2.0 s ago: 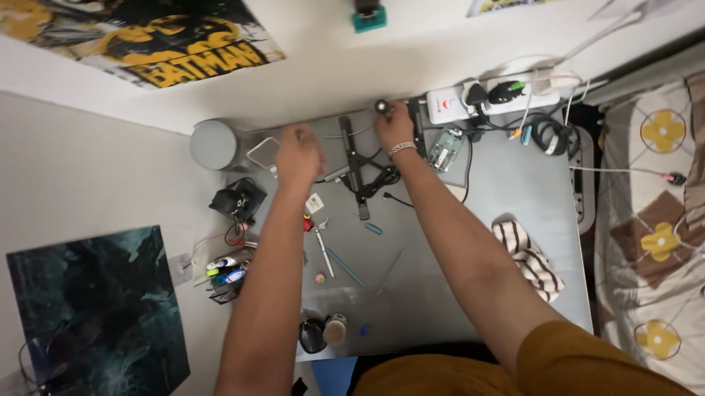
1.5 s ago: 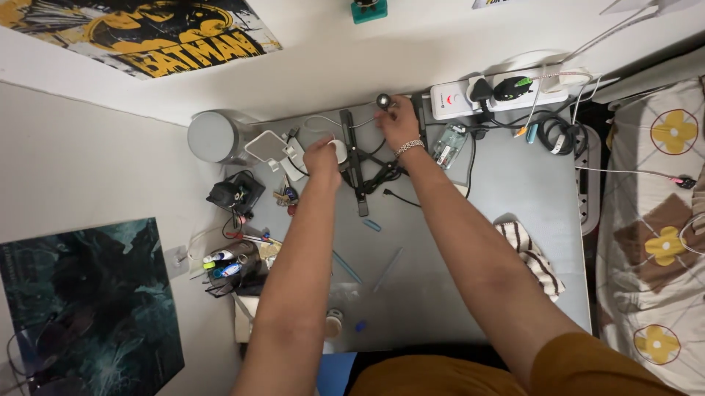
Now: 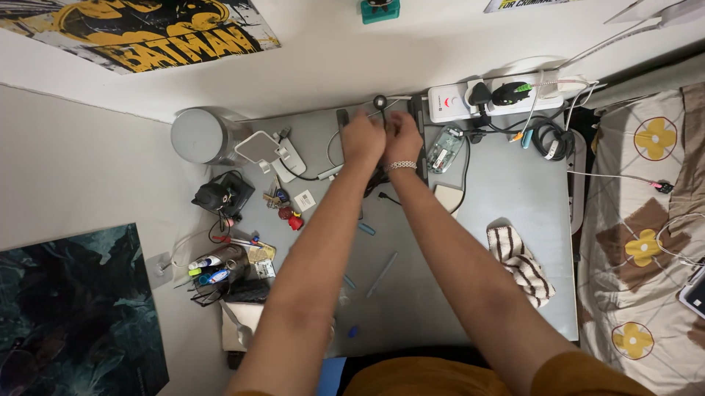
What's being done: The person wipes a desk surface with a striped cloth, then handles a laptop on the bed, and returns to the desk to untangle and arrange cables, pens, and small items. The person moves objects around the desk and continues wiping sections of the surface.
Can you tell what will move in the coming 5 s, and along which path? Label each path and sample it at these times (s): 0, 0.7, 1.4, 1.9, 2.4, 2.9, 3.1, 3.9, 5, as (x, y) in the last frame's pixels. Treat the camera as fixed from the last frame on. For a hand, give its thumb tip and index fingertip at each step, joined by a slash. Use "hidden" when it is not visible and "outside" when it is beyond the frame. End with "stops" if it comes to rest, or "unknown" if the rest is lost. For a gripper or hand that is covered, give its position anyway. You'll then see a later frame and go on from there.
white round wireless charger with cable: hidden (431, 116) (529, 124) (492, 128) (413, 216) (383, 247) (361, 234) (361, 251) (387, 218)
left hand: (374, 118)/(371, 120) (382, 117)/(386, 122) (379, 127)/(377, 127) (380, 130)/(386, 122) (406, 190)/(408, 178) (398, 225)/(385, 232) (367, 222)/(345, 214) (362, 212)/(364, 219) (363, 179)/(352, 174)
right hand: (392, 122)/(390, 114) (440, 118)/(450, 97) (538, 116)/(562, 98) (499, 97)/(515, 75) (433, 208)/(441, 178) (465, 213)/(466, 201) (462, 155)/(463, 135) (431, 104)/(428, 97) (519, 95)/(517, 79)

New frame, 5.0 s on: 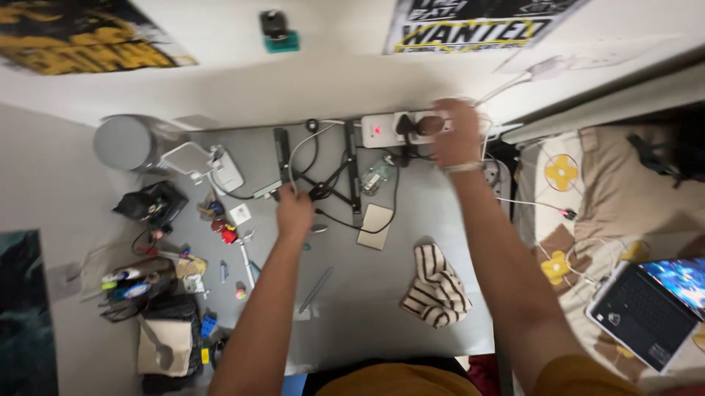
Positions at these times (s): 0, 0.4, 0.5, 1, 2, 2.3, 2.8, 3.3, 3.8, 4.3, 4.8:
white round wireless charger with cable: (318, 229) (326, 229) (330, 231) (332, 239) (332, 239) (332, 239) (332, 239) (323, 233) (335, 158) (342, 143) (345, 136)
white power strip: (421, 128) (421, 128) (423, 127) (424, 138) (433, 153) stops
grey desk: (325, 242) (325, 242) (325, 242) (325, 242) (341, 238) (350, 246) stops
left hand: (301, 192)/(293, 186) (306, 194)/(282, 186) (313, 190)/(282, 179) (359, 170)/(350, 158) (360, 158)/(339, 140) (364, 166)/(348, 153) (322, 223)/(291, 216) (311, 216)/(310, 221) (334, 153)/(328, 157) (340, 138)/(337, 144) (346, 136)/(353, 144)
right hand: (442, 123)/(439, 109) (492, 110)/(486, 100) (484, 112)/(475, 102) (482, 132)/(468, 123) (468, 130)/(474, 130) (474, 141)/(479, 142) (508, 122)/(509, 115) (452, 115)/(451, 103) (370, 121)/(369, 123) (364, 126)/(353, 130) (369, 127)/(355, 128)

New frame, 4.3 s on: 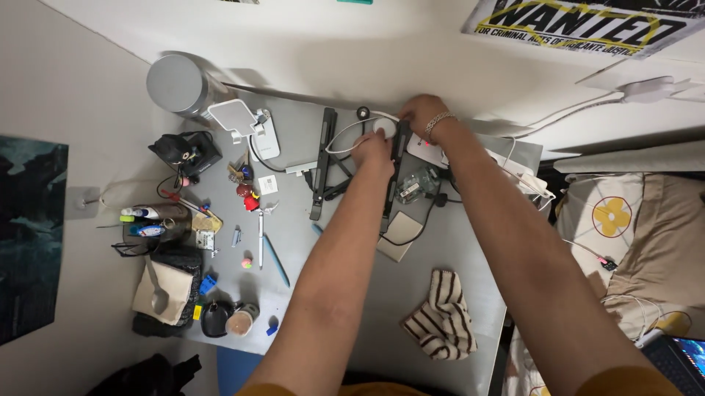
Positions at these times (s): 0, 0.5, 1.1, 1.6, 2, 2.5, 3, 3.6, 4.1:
white round wireless charger with cable: (384, 129) (390, 123) (396, 114) (398, 108) (404, 105) (416, 111) (416, 113) (422, 109) (421, 110)
left hand: (382, 125)/(377, 131) (388, 124)/(393, 134) (396, 118)/(396, 126) (396, 115)/(393, 119) (399, 124)/(402, 126) (405, 120)/(403, 124) (407, 116)/(406, 119) (386, 124)/(386, 135) (393, 129)/(388, 139)
right hand: (409, 118)/(396, 120) (414, 121)/(400, 118) (413, 123)/(395, 114) (419, 122)/(413, 121) (419, 124)/(416, 123) (461, 144)/(462, 143) (483, 152)/(488, 153) (428, 110)/(442, 118) (426, 112)/(440, 119)

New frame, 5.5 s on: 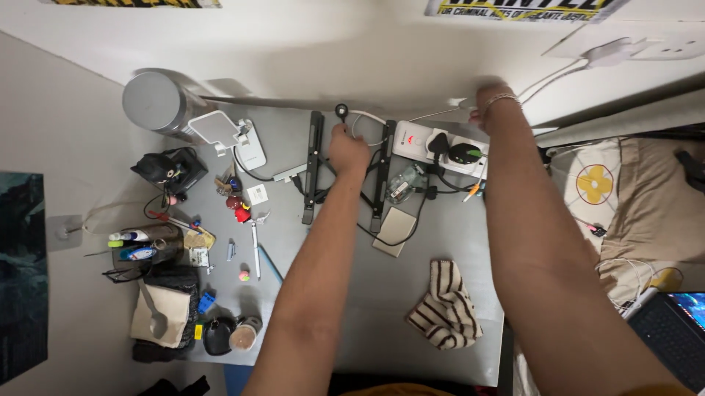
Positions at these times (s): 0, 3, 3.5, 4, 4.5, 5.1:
white round wireless charger with cable: (468, 106) outside outside outside outside hidden
black cable with round plug: (342, 111) hidden hidden hidden hidden (320, 97)
right hand: (488, 99)/(482, 107) outside outside outside outside (504, 359)/(502, 333)

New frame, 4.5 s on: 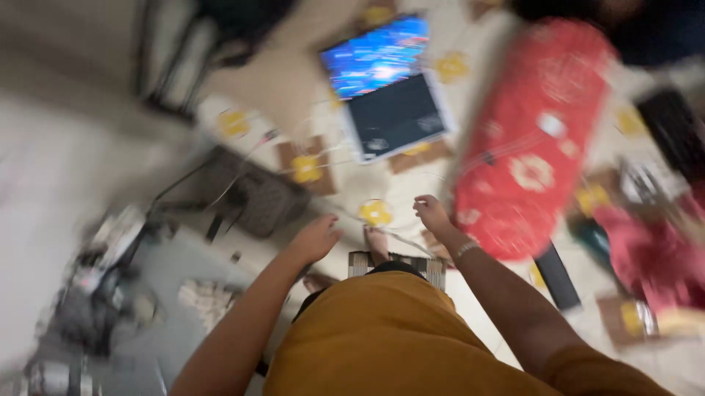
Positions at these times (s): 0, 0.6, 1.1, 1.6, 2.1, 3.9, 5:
grey desk: (138, 346) (138, 346) (153, 364) (144, 360) (127, 361) (147, 345) (154, 338)
left hand: (341, 230)/(337, 219) (234, 352)/(235, 360) (264, 391)/outside (256, 395)/outside outside/(244, 382) (231, 387)/outside (235, 345)/(239, 347)
right hand: (414, 203)/(415, 198) (269, 275)/(272, 256) (219, 282)/(240, 264) (223, 267)/(241, 250) (208, 272)/(229, 256) (227, 258)/(243, 243) (233, 236)/(237, 231)

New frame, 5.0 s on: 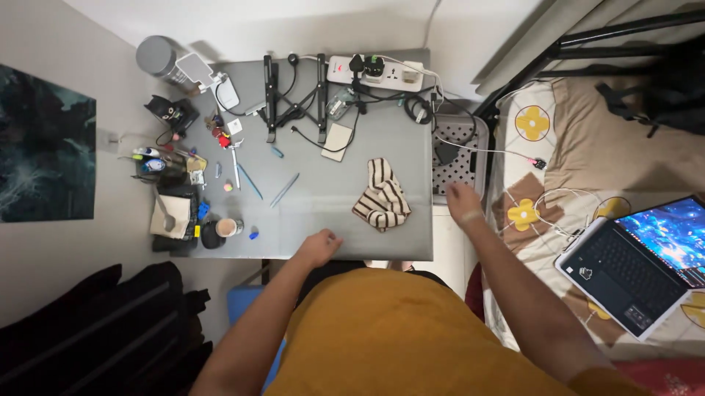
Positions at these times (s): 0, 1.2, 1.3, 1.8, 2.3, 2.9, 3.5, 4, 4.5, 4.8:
white power strip: (374, 74) (379, 59) (381, 57) (381, 57) (381, 57) (381, 57) (381, 57) (381, 57) (381, 57) hidden
blue chair: (253, 324) (253, 324) (253, 324) (253, 324) (253, 324) (253, 324) (315, 298) (316, 291) (318, 283) (319, 277)
left hand: (342, 239)/(334, 239) (313, 194)/(312, 189) (313, 197)/(311, 192) (316, 216)/(313, 213) (301, 218)/(298, 206) (313, 208)/(310, 193) (310, 243)/(310, 226) (321, 229)/(319, 203) (325, 209)/(325, 185) (297, 208)/(292, 182)
right hand: (446, 190)/(446, 186) (385, 89)/(405, 70) (383, 101)/(401, 81) (376, 203)/(373, 169) (366, 189)/(367, 174) (332, 206)/(333, 183) (318, 271)/(331, 265) unknown

